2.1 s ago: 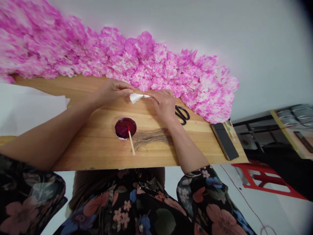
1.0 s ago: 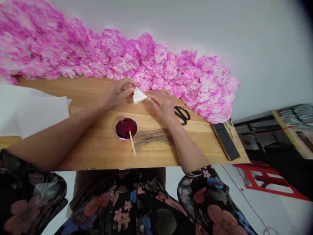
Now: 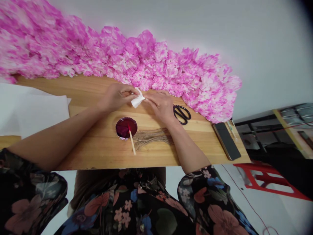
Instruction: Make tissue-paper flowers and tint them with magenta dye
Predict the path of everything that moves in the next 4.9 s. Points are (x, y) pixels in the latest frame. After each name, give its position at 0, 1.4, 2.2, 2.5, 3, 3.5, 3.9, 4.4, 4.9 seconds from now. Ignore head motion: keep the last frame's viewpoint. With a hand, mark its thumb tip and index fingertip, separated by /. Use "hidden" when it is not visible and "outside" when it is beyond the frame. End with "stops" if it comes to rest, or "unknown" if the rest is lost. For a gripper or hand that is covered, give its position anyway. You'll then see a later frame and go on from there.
white pleated tissue-paper flower: (139, 99) (141, 96) (143, 90) (142, 92) (141, 93) (143, 91) (141, 92) (140, 96) (142, 96)
left hand: (138, 96)/(139, 97) (139, 97)/(140, 98) (139, 90)/(136, 90) (140, 94)/(138, 94) (139, 96)/(139, 97) (137, 91)/(134, 91) (138, 96)/(137, 96) (141, 93)/(139, 88) (139, 96)/(136, 99)
right hand: (143, 99)/(139, 98) (144, 97)/(140, 96) (146, 94)/(145, 93) (146, 96)/(143, 94) (144, 97)/(141, 95) (147, 94)/(144, 94) (144, 96)/(141, 96) (144, 97)/(141, 97) (145, 96)/(144, 98)

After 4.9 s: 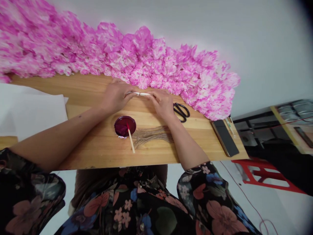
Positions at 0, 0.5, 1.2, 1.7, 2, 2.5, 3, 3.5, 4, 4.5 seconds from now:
left hand: (137, 94)/(134, 97) (136, 93)/(134, 96) (135, 94)/(133, 91) (141, 98)/(135, 97) (143, 98)/(142, 91) (143, 99)/(134, 96) (142, 100)/(139, 99) (140, 93)/(138, 92) (138, 91)/(133, 98) (135, 88)/(134, 95)
right hand: (144, 94)/(143, 96) (152, 87)/(147, 88) (151, 86)/(149, 90) (144, 90)/(147, 94) (144, 91)/(147, 94) (144, 91)/(145, 94) (145, 94)/(146, 96) (144, 92)/(145, 93) (143, 95)/(143, 95) (144, 91)/(148, 96)

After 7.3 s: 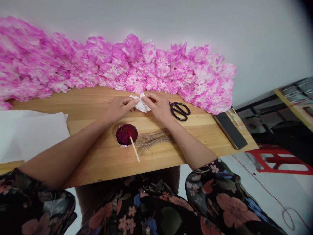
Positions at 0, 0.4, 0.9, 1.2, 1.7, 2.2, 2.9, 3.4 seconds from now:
white pleated tissue-paper flower: (141, 102) (140, 97) (135, 94) (139, 97) (136, 96) (138, 97) (137, 96) (144, 95)
left hand: (140, 101)/(134, 111) (137, 95)/(133, 105) (139, 99)/(136, 104) (137, 100)/(133, 104) (137, 95)/(134, 104) (136, 100)/(132, 105) (142, 104)/(139, 101) (138, 103)/(134, 103)
right hand: (139, 95)/(142, 103) (148, 88)/(145, 97) (139, 97)/(141, 104) (144, 91)/(144, 98) (137, 98)/(141, 103) (143, 93)/(144, 97) (140, 98)/(143, 100) (145, 90)/(150, 97)

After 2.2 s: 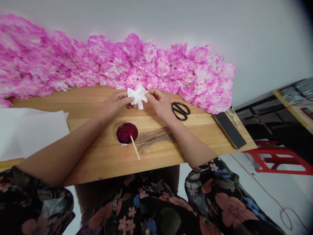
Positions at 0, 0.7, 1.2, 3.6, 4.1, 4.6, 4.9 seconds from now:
white pleated tissue-paper flower: (138, 96) (138, 95) (144, 94) (140, 98) (147, 91) (144, 93) (148, 90)
left hand: (136, 99)/(132, 104) (142, 103)/(139, 100) (138, 103)/(134, 103) (140, 95)/(133, 104) unknown
right hand: (144, 92)/(145, 97) (140, 97)/(143, 100) (146, 89)/(150, 97) (139, 94)/(144, 102) (152, 86)/(150, 92) (147, 87)/(149, 94) (150, 85)/(149, 94)

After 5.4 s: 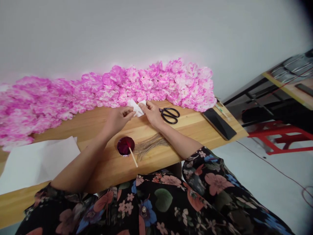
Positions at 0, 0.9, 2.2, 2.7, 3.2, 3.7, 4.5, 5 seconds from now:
white pleated tissue-paper flower: (137, 108) (136, 113) (134, 112) (134, 113) stops
right hand: (137, 102)/(143, 109) (137, 105)/(136, 107) (135, 110)/(133, 113) (134, 109)/(133, 112) (136, 110)/(135, 113) (135, 109)/(135, 112) (134, 110)/(135, 113) (137, 108)/(137, 111)

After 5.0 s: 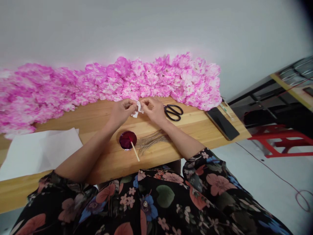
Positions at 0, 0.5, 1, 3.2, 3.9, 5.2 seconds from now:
white pleated tissue-paper flower: (137, 110) (136, 109) (137, 106) (138, 103) (136, 101) (135, 100)

